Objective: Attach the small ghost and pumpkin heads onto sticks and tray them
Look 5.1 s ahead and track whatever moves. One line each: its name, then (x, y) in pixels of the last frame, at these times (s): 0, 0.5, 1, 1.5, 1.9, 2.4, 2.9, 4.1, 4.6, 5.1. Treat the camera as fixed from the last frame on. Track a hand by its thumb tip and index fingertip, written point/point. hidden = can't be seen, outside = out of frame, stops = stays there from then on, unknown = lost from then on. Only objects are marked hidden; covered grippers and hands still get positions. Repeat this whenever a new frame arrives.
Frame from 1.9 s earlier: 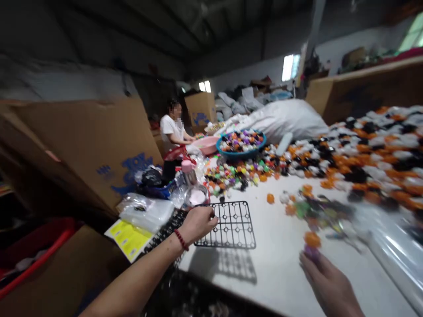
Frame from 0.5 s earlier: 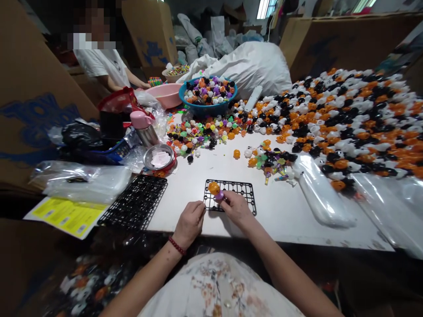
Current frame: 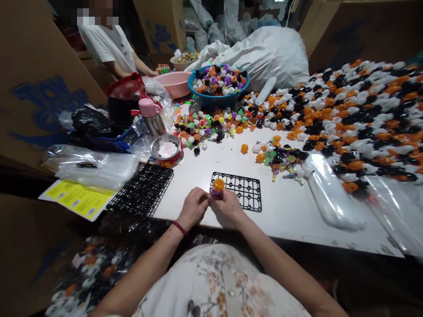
pumpkin stick toy with purple collar: (217, 188) (206, 191) (207, 189) (208, 189) (208, 190) (207, 190) (208, 192) (178, 177) stops
black ghost stick toy with orange collar: hidden hidden hidden (244, 166) (234, 171) (212, 176) (212, 179) (181, 167) stops
left hand: (207, 200)/(209, 199) (209, 197)/(207, 198) (213, 194)/(210, 194) (212, 195)/(211, 196) (212, 197)/(211, 198) (212, 197)/(212, 196) (213, 196)/(211, 196) (194, 194)/(195, 184) (210, 177)/(216, 168) (214, 178)/(218, 166)
right hand: (210, 196)/(213, 198) (209, 199)/(208, 199) (272, 168)/(277, 172) (238, 178)/(234, 179) (219, 182)/(219, 182) (213, 188)/(209, 186) (214, 189)/(210, 187) (262, 156)/(262, 156) (211, 178)/(209, 177) (212, 180)/(209, 178)

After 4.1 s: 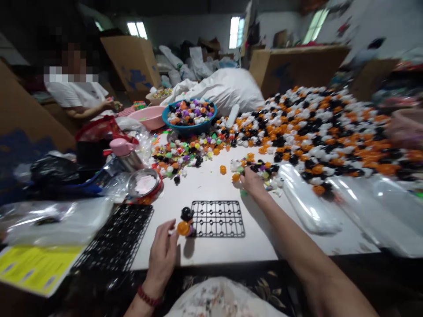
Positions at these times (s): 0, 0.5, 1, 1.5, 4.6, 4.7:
white ghost stick toy with green collar: hidden (194, 202) (191, 206) (161, 190) stops
left hand: (175, 232)/(176, 221) (187, 212)/(194, 200) (192, 212)/(196, 197) (196, 211)/(197, 196) (199, 202)/(195, 184) (209, 209)/(209, 201)
right hand: (239, 176)/(239, 175) (193, 209)/(191, 208) (195, 210)/(192, 208) (249, 179)/(244, 177) unknown

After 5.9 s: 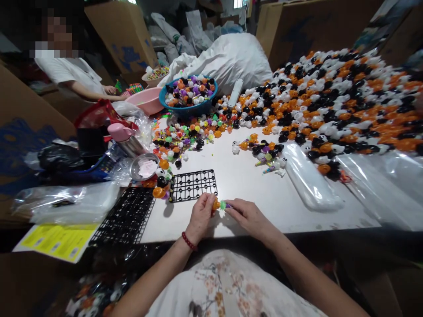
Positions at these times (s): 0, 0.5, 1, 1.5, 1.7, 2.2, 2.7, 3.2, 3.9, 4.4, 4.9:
pumpkin stick toy with green collar: (220, 205) (222, 207) (222, 210) (223, 216) (222, 216) (221, 217) (218, 216) (219, 218) (219, 212) (217, 213) (216, 206)
left hand: (214, 194)/(215, 203) (215, 196)/(215, 203) (223, 211)/(224, 211) (223, 217)/(225, 217) (221, 218)/(224, 218) (223, 217)/(221, 219) (211, 197)/(213, 208) (213, 201)/(216, 210) (212, 196)/(215, 206) (210, 196)/(214, 208) (206, 198)/(208, 199)
right hand: (226, 209)/(221, 209) (229, 208)/(230, 216) (228, 211)/(226, 215) (229, 217)/(227, 222) (226, 221)/(221, 209) (223, 221)/(220, 217) (220, 223)/(218, 221) (220, 224)/(223, 224) (220, 220)/(219, 216) (218, 219)/(221, 214) (222, 215)/(216, 212)

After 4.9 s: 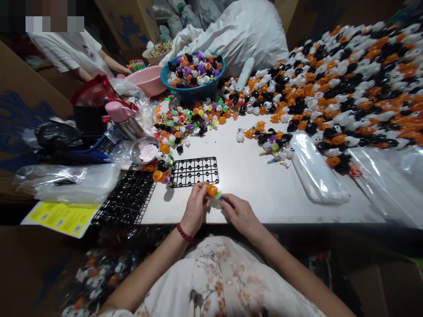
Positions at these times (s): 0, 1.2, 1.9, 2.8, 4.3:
pumpkin stick toy with green collar: (216, 194) (234, 175) (236, 174) (236, 174) (184, 185)
white ghost stick toy: hidden (237, 162) (194, 186) (177, 180) (183, 192)
left hand: (206, 185)/(209, 186) (214, 190)/(213, 186) (166, 196)/(164, 191) (175, 187)/(174, 183) (177, 193)/(182, 175)
right hand: (222, 202)/(216, 200) (244, 173)/(246, 168) (193, 192)/(195, 194) (182, 184)/(180, 185) (183, 177)/(183, 179)

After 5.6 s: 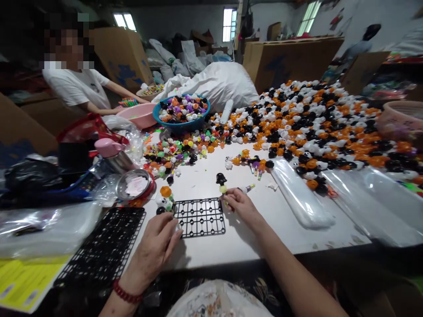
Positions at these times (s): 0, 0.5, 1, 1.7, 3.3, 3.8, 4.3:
black ghost stick toy with yellow collar: (222, 183) (196, 201) (193, 207) (194, 207) (183, 222) (181, 223) hidden
left hand: (178, 231)/(180, 222) (176, 234)/(179, 223) (177, 234)/(180, 223) (176, 234)/(179, 223) (182, 230)/(185, 212) (185, 227)/(185, 211) (183, 228)/(184, 207)
right hand: (223, 196)/(224, 195) (206, 208)/(201, 204) (204, 210)/(198, 207) (188, 220)/(189, 215) (183, 224)/(177, 223) (183, 223)/(180, 218) (258, 199)/(251, 194)

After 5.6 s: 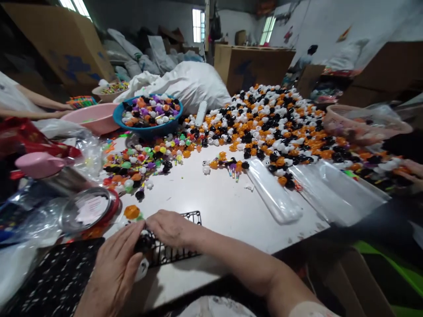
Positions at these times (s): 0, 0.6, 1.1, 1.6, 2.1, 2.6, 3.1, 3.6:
pumpkin stick toy with orange collar: hidden (233, 169) (186, 195) (164, 212) (150, 219) (147, 225) (146, 231) (143, 232)
left hand: (138, 255)/(142, 226) (141, 258)/(146, 231) (142, 259)/(145, 231) (142, 263)/(144, 230) (142, 264)/(143, 229) (145, 251)/(145, 220) (147, 246)/(152, 223) (144, 245)/(147, 218)
right hand: (147, 227)/(149, 230) (231, 179)/(232, 182) (188, 211)/(189, 210) (158, 235)/(166, 225) (156, 233)/(153, 228) (159, 234)/(151, 237) (155, 242)/(152, 244) (215, 174)/(214, 173)

